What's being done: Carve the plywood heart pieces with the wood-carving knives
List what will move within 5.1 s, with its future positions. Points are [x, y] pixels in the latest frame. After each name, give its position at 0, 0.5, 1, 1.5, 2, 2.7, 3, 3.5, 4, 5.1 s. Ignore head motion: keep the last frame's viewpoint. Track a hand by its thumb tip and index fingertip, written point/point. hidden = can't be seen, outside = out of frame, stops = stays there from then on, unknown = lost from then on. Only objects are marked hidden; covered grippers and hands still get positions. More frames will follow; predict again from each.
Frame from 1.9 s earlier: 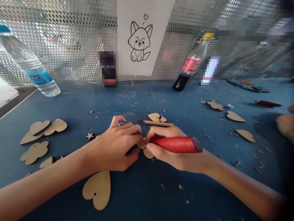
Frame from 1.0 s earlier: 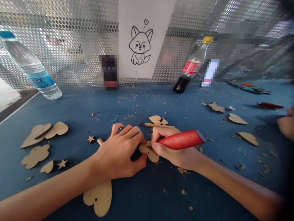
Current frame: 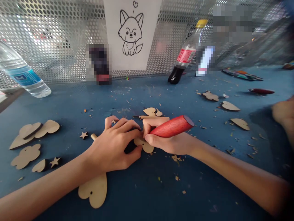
right hand: [146, 138]/[154, 140] [145, 139]/[154, 141] [145, 139]/[155, 140] [147, 140]/[157, 141] [150, 142]/[160, 141] [150, 145]/[161, 142] [152, 145]/[162, 142] [151, 145]/[162, 142] [151, 146]/[162, 142] [156, 145]/[170, 140]

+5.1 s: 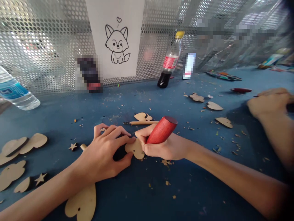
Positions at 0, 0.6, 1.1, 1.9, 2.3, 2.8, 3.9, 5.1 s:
red-handled carving knife: [159, 133] [159, 132] [157, 135] [158, 134] [157, 134] [158, 135] [162, 127] [158, 135]
right hand: [144, 152]/[156, 145] [140, 148]/[150, 148] [140, 149]/[148, 149] [140, 147]/[147, 148] [140, 148]/[149, 148] [138, 148]/[147, 148] [143, 144]/[153, 146] [138, 146]/[144, 149]

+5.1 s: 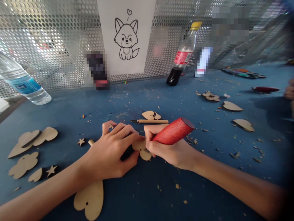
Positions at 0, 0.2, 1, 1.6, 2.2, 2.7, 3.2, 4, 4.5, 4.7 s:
red-handled carving knife: [170, 134] [169, 134] [168, 135] [172, 133] [169, 136] [173, 138] [176, 139] [177, 147] [171, 150] [179, 147]
right hand: [147, 144]/[154, 149] [148, 146]/[156, 149] [146, 146]/[157, 148] [150, 146]/[161, 148] [146, 147]/[157, 149] [149, 150]/[161, 151] [147, 147]/[161, 150] [142, 147]/[158, 152] [145, 150]/[157, 156] [144, 152]/[157, 153]

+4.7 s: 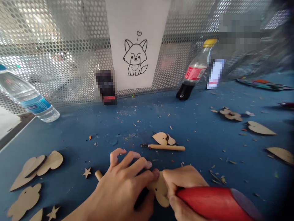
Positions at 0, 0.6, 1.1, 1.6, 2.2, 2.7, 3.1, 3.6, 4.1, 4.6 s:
red-handled carving knife: [212, 202] [222, 178] [216, 174] [216, 166] [201, 167] [205, 168] [198, 167] [194, 169] [192, 172] [196, 170]
plywood heart with a hole: [160, 188] [160, 185] [156, 182] [158, 185] [162, 182] [157, 180] [158, 180] [157, 180] [155, 179] [157, 179]
left hand: [146, 187]/[158, 180] [149, 187]/[163, 171] [152, 194]/[157, 165] [150, 192]/[155, 151] [144, 176]/[159, 163] [150, 190]/[157, 161] [151, 186]/[160, 156] [150, 187]/[159, 161] [151, 187]/[158, 162] [154, 187]/[160, 168]
right hand: [164, 198]/[182, 205] [177, 179]/[192, 193] [172, 172]/[186, 188] [172, 164]/[187, 179] [166, 168]/[178, 177] [168, 166]/[179, 176] [165, 172]/[174, 179] [163, 174]/[173, 181] [162, 171]/[171, 180] [164, 174]/[172, 180]

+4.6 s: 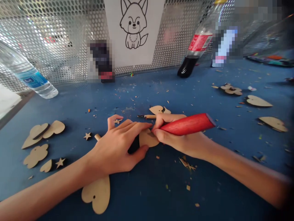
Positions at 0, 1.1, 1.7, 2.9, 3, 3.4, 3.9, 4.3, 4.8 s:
red-handled carving knife: [183, 126] [178, 122] [175, 120] [175, 119] [177, 119] [177, 119] [180, 122] [185, 124] [184, 122]
left hand: [144, 145]/[151, 130] [147, 145]/[150, 137] [147, 145]/[150, 141] [146, 145]/[151, 130] [145, 144]/[151, 130] [150, 146]/[154, 129] [150, 149]/[153, 130] [152, 147]/[154, 129] [152, 147]/[152, 129]
right hand: [154, 132]/[161, 137] [153, 132]/[163, 135] [152, 133]/[162, 135] [157, 134]/[169, 133] [158, 134]/[169, 133] [158, 134]/[170, 133] [159, 138]/[171, 136] [162, 139]/[174, 138] [163, 137]/[176, 137]

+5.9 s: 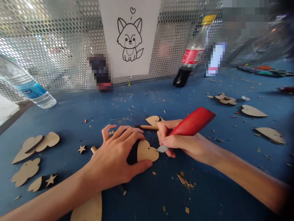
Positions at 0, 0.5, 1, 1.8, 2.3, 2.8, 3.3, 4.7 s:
red-handled carving knife: [187, 127] [188, 127] [187, 130] [186, 134] [179, 138] [178, 138] [172, 135] [169, 129]
left hand: [150, 162]/[145, 141] [145, 166]/[146, 143] [141, 162]/[144, 131] [137, 161]/[150, 135] [136, 160]/[148, 134] [136, 156]/[145, 132] [145, 163]/[149, 138] [150, 160]/[146, 151]
right hand: [161, 144]/[170, 146] [161, 142]/[168, 146] [160, 144]/[165, 146] [157, 147]/[162, 148] [151, 146]/[160, 149] [151, 145]/[158, 148] [148, 145]/[157, 148] [147, 142]/[162, 145]

